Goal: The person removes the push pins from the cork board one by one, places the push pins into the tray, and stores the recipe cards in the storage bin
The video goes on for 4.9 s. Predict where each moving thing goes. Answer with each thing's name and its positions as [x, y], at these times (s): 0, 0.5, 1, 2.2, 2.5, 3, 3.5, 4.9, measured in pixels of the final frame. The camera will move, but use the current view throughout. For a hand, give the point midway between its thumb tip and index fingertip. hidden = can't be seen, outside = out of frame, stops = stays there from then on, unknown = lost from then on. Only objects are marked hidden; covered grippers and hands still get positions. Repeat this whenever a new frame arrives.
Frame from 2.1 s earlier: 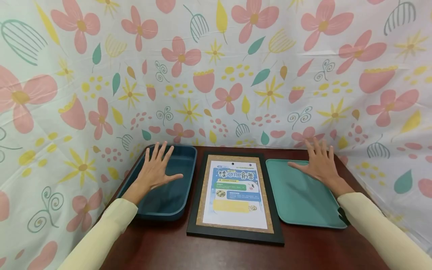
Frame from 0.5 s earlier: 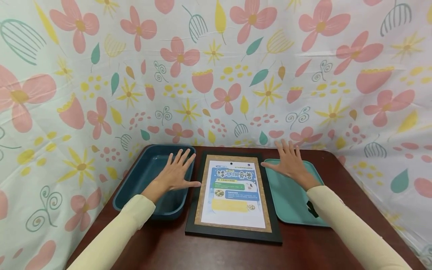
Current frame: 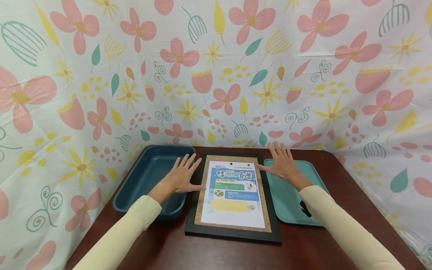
right hand: [271, 155] [263, 156] [257, 157] unknown

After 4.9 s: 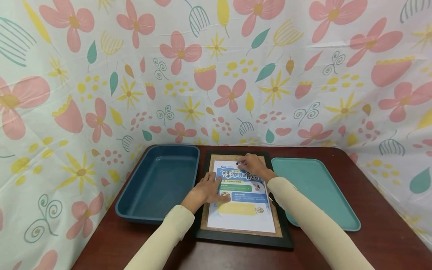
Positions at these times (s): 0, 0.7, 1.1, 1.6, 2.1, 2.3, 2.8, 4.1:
black push pin: [237, 163] [237, 163] [237, 163] [237, 163] [238, 163] [237, 164] [238, 163] [248, 158]
right hand: [245, 164] [244, 163] [244, 164] [245, 164] [245, 164] [245, 164] [245, 165] [255, 159]

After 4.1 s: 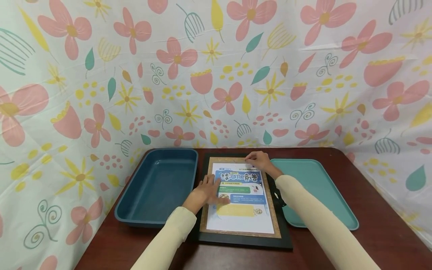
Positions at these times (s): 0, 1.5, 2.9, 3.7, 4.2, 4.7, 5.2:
black push pin: [246, 160] [271, 161] [273, 165] hidden hidden hidden hidden
right hand: [253, 160] [280, 162] [281, 163] [268, 163] [261, 164] stops

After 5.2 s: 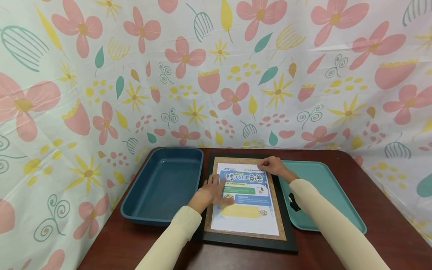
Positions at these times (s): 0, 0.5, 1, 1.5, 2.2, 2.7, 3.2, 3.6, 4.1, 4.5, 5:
black push pin: [259, 167] [259, 167] [259, 166] [259, 166] [264, 162] [268, 161] [275, 161] [278, 163] [279, 168] stops
right hand: [266, 167] [266, 167] [266, 167] [267, 167] [271, 163] [275, 162] [282, 162] [287, 165] [288, 169] stops

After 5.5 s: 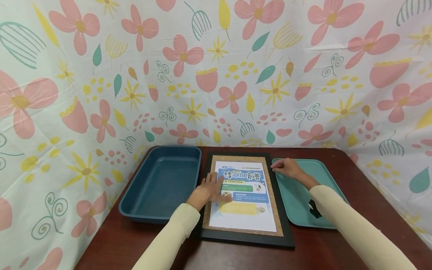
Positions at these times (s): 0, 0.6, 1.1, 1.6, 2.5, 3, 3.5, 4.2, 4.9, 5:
right hand: [279, 169] [276, 175] [272, 179] [271, 181] stops

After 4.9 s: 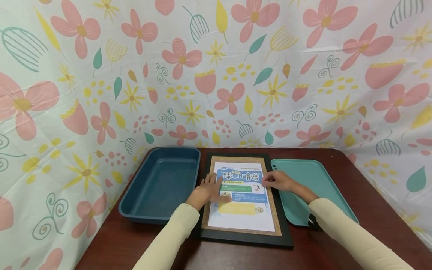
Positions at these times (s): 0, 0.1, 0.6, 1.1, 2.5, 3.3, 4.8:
black push pin: [261, 183] [261, 183] [262, 183] [264, 179] [278, 173] [279, 174] hidden
right hand: [269, 184] [269, 184] [269, 183] [271, 181] [284, 174] [286, 175] [276, 177]

